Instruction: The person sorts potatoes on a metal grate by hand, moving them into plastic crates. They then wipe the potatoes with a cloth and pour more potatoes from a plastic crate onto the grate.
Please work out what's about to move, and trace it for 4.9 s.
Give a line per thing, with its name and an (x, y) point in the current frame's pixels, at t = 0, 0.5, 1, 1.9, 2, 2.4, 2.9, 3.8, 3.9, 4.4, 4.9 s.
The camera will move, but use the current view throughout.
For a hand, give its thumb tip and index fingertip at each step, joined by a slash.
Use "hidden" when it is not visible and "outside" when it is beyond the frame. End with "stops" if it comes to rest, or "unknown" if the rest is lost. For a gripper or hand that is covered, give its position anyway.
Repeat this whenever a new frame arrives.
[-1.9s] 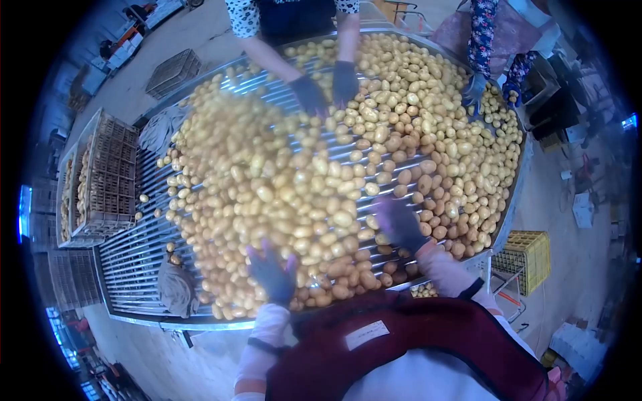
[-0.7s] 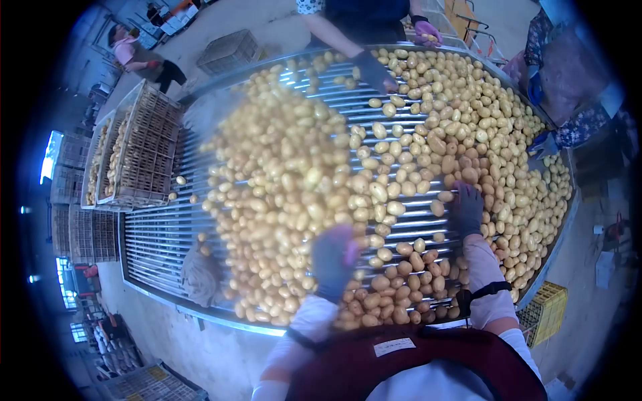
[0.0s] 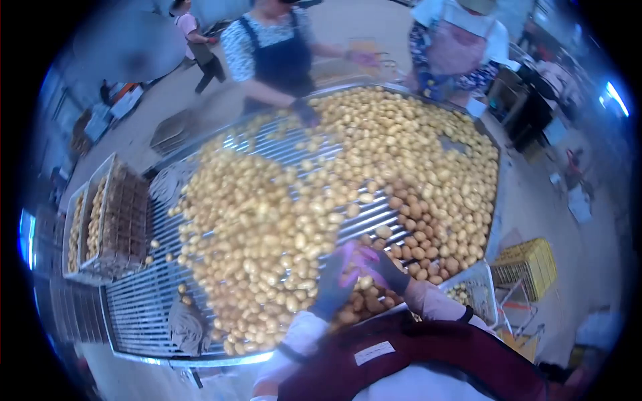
handful of potatoes: hidden hidden hidden hidden hidden (402, 286) (466, 321) hidden hidden hidden hidden
left hand: (357, 270)/(350, 244) (286, 294)/(270, 276) (301, 290)/(286, 272) (335, 299)/(327, 289) (341, 299)/(334, 287) (386, 285)/(385, 267) (382, 282)/(382, 261) (328, 314)/(330, 302) (331, 313)/(331, 299) (352, 297)/(349, 284) (328, 302)/(321, 289)
right hand: (358, 263)/(352, 254) (466, 302)/(473, 293) (399, 246)/(399, 239) (344, 246)/(348, 235) (347, 252)/(351, 242) (401, 299)/(394, 288) (481, 316)/(468, 302) (348, 305)/(341, 289) (361, 273)/(356, 257) (363, 311)/(366, 302) (356, 309)/(366, 305)

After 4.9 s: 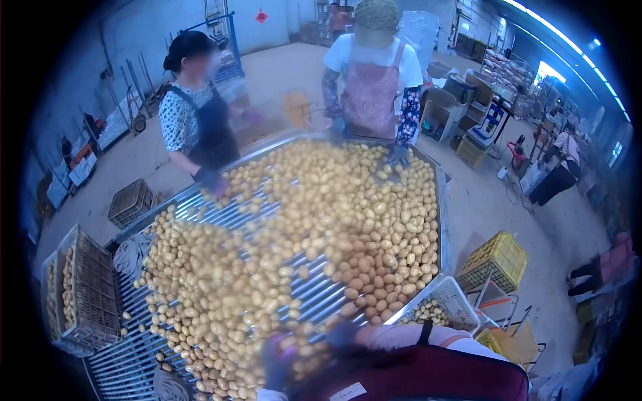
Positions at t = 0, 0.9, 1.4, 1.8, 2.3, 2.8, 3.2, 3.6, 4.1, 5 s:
handful of potatoes: hidden hidden hidden hidden hidden hidden (312, 330) (379, 332) (457, 399) hidden
left hand: (292, 348)/(284, 337) (226, 372)/(208, 368) (298, 346)/(292, 341) (207, 371)/(197, 369) (229, 373)/(216, 368) (226, 364)/(225, 363) (226, 354)/(230, 355) (354, 313)/(373, 313) (466, 363)/(462, 367) (294, 323)/(269, 306)
right hand: (324, 350)/(333, 344) (283, 353)/(272, 348) (324, 282)/(317, 276) (339, 282)/(335, 275) (307, 323)/(297, 321) (272, 359)/(265, 357) (317, 343)/(297, 320) (381, 345)/(387, 316) (469, 400)/(462, 397) (316, 291)/(313, 263)

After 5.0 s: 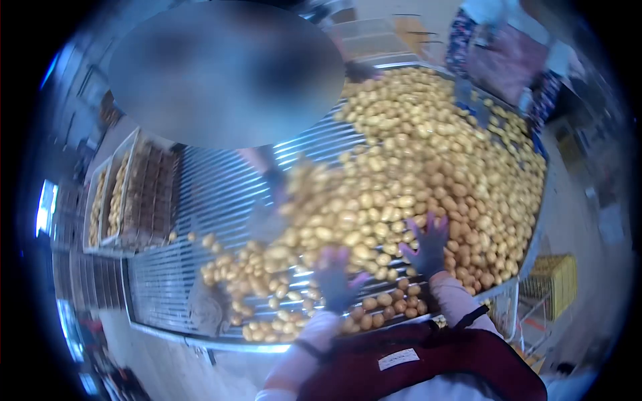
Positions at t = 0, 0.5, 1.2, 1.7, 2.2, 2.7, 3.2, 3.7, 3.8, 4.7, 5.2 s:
grey-brown cloth: (207, 306) (207, 306) (257, 244) (290, 227) (208, 273) (200, 262) (210, 268) (141, 315) (163, 318) (318, 237) (227, 270)
left hand: (369, 277)/(349, 249) (301, 262)/(289, 251) (287, 238)/(283, 232) (285, 240)/(277, 229) (183, 267)/(174, 272) (285, 194)/(274, 181) (193, 257)/(189, 255) (97, 335)/(87, 323) (111, 324)/(107, 314) (338, 245)/(331, 237) (205, 273)/(207, 265)
right hand: (403, 247)/(413, 217) (412, 206)/(421, 181) (425, 198)/(426, 179) (423, 199)/(426, 178) (416, 199)/(421, 176) (410, 198)/(417, 174) (416, 204)/(426, 182) (414, 204)/(421, 181) (414, 204)/(421, 180) (421, 199)/(424, 180) (427, 193)/(426, 179)

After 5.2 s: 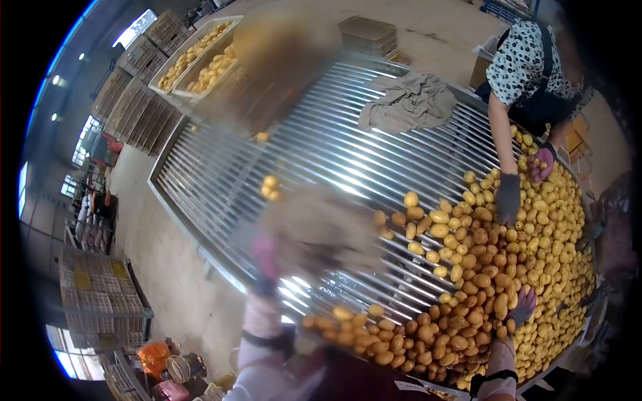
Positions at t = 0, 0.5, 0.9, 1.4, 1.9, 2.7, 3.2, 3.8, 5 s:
grey-brown cloth: (319, 233) (309, 186) (460, 235) (396, 232) stops
left hand: (298, 227)/(301, 213) (336, 193)/(327, 177) (467, 247)/(470, 230) (327, 336)/(327, 310) (416, 347)/(423, 310) (428, 336)/(445, 322) (411, 339)/(426, 333) (418, 325)/(422, 317) outside
right hand: (516, 295)/(526, 286) (514, 296)/(524, 289) (509, 297)/(523, 287) (474, 350)/(490, 335) (469, 332)/(478, 321) outside (482, 358)/(487, 352) (479, 305)/(478, 300) outside

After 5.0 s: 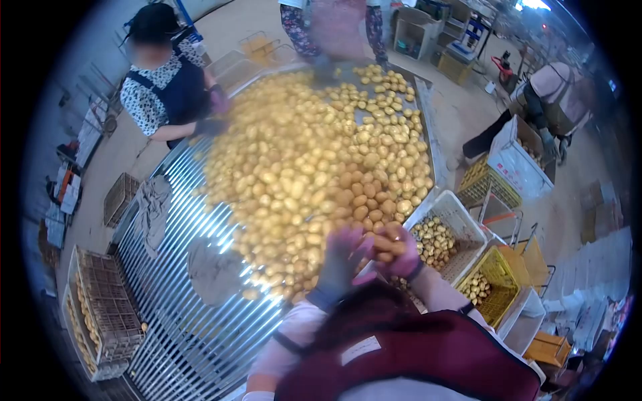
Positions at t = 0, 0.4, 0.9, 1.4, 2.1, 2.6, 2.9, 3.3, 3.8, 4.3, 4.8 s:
handful of potatoes: (387, 244) (493, 310) hidden hidden hidden hidden hidden hidden hidden hidden hidden
left hand: (371, 270)/(366, 238) (248, 268)/(228, 258) (302, 275)/(302, 260) (305, 275)/(302, 260) (337, 261)/(325, 234) (317, 252)/(300, 233) (319, 254)/(301, 233) (318, 252)/(302, 233) (271, 175)/(264, 162) (287, 193)/(281, 186) (240, 198)/(231, 188)
right hand: (395, 231)/(388, 240) (500, 299)/(494, 297) (322, 257)/(314, 250) (303, 236)/(299, 230) (409, 230)/(403, 223) (424, 225)/(436, 212) (339, 187)/(340, 162) (312, 134)/(312, 126) (321, 181)/(324, 178) (274, 160)/(270, 155) (293, 176)/(286, 162)

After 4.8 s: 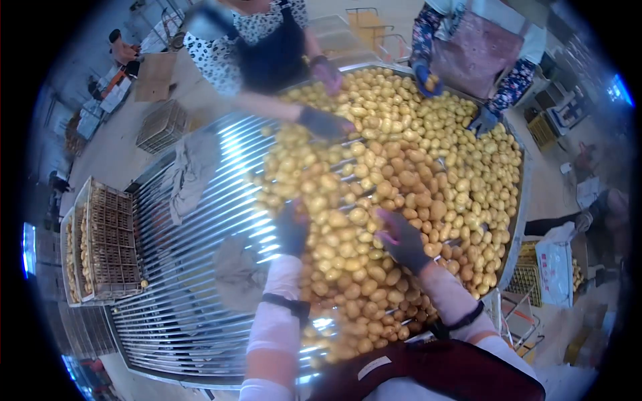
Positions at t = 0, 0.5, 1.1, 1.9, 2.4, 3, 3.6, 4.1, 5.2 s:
left hand: (305, 217)/(298, 201) (388, 310)/(382, 290) (434, 361)/(446, 332) (380, 321)/(378, 297) (402, 304)/(405, 284) (404, 303)/(407, 281) (322, 306)/(304, 282) (341, 324)/(322, 300) (286, 325)/(277, 312)
right hand: (384, 235)/(382, 214) (466, 322)/(471, 308) (498, 363)/(488, 368) (395, 280)/(400, 256) (366, 227)/(366, 210) (432, 303)/(455, 283) (485, 357)/(483, 363) (423, 312)/(439, 292) (406, 282)/(403, 266)

